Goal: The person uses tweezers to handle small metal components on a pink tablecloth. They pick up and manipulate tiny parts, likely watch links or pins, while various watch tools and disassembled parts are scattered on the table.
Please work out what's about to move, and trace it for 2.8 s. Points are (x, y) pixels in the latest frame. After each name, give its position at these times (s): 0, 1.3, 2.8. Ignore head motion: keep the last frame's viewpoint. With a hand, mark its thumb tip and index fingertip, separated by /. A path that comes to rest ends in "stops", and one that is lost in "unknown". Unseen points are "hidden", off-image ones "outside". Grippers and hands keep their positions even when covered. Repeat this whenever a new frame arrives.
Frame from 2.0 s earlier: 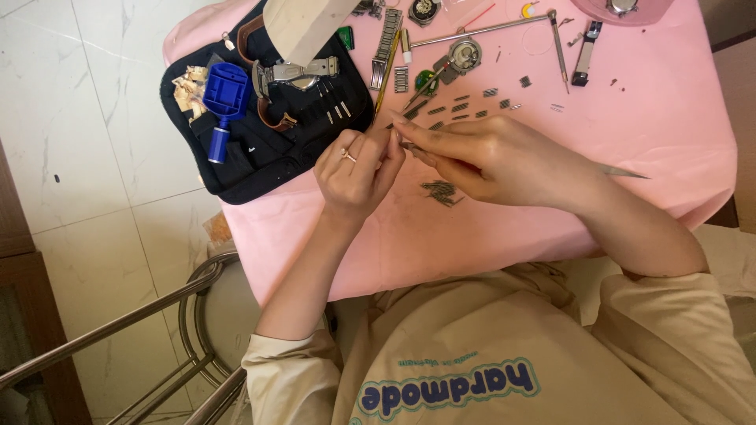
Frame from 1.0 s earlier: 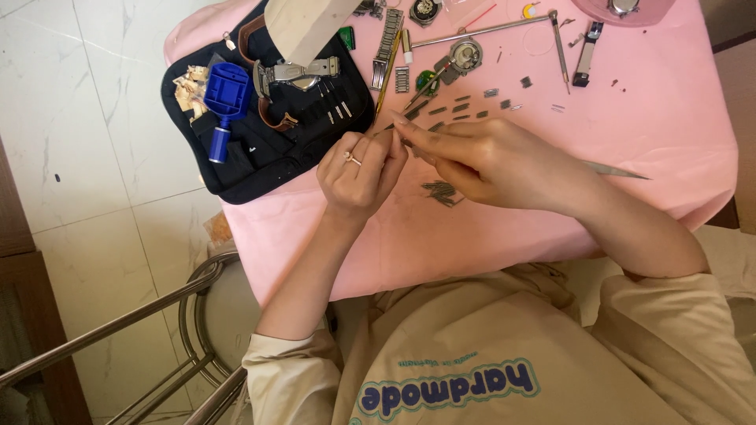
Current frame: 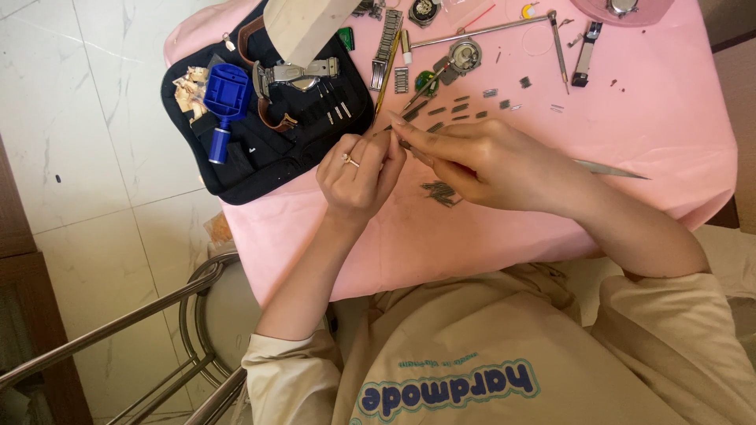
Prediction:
red-handled pliers: (450, 163) (453, 159) (455, 135)
small metal watch band link: (399, 142) (400, 144) (394, 122)
left hand: (386, 130)/(389, 145) (387, 130)/(390, 143) (392, 132)/(395, 118)
right hand: (432, 153)/(391, 130) (430, 152)/(389, 130) (431, 132)/(398, 93)

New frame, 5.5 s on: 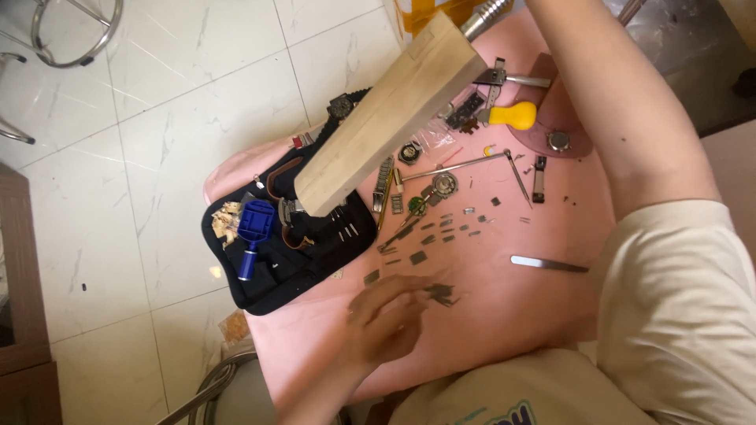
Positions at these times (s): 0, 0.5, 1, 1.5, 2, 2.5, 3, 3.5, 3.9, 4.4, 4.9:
red-handled pliers: hidden hidden (422, 243) (423, 265) (413, 318) (426, 335) (427, 361) (426, 359) (425, 355) (424, 354) (430, 350)

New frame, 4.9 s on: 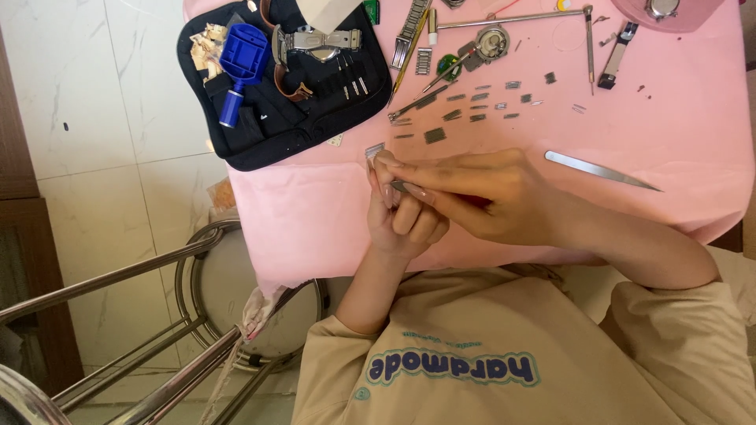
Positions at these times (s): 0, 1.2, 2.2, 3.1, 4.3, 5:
left hand: (369, 172)/(391, 219) (374, 171)/(394, 224) (374, 172)/(394, 224) (378, 174)/(398, 203) stops

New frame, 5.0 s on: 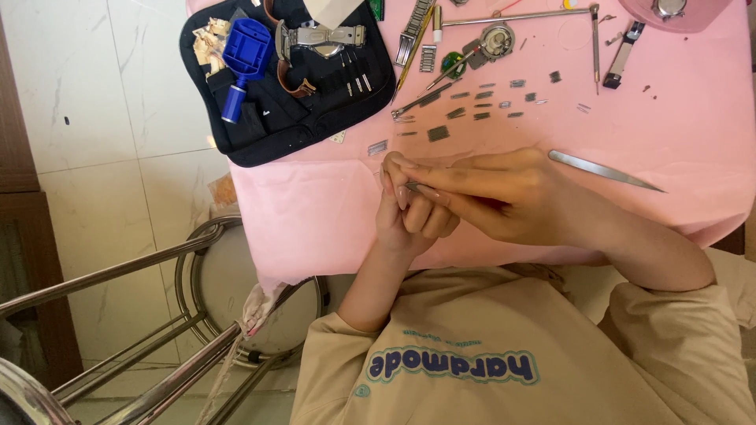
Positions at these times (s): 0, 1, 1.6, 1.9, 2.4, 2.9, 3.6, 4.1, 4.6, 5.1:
left hand: (383, 173)/(405, 204) (380, 174)/(402, 205) (385, 172)/(402, 214) (383, 171)/(399, 220) (383, 170)/(405, 205) (388, 177)/(406, 217) (381, 170)/(402, 213) (386, 174)/(404, 209) (395, 176)/(405, 198) (400, 179)/(406, 194)

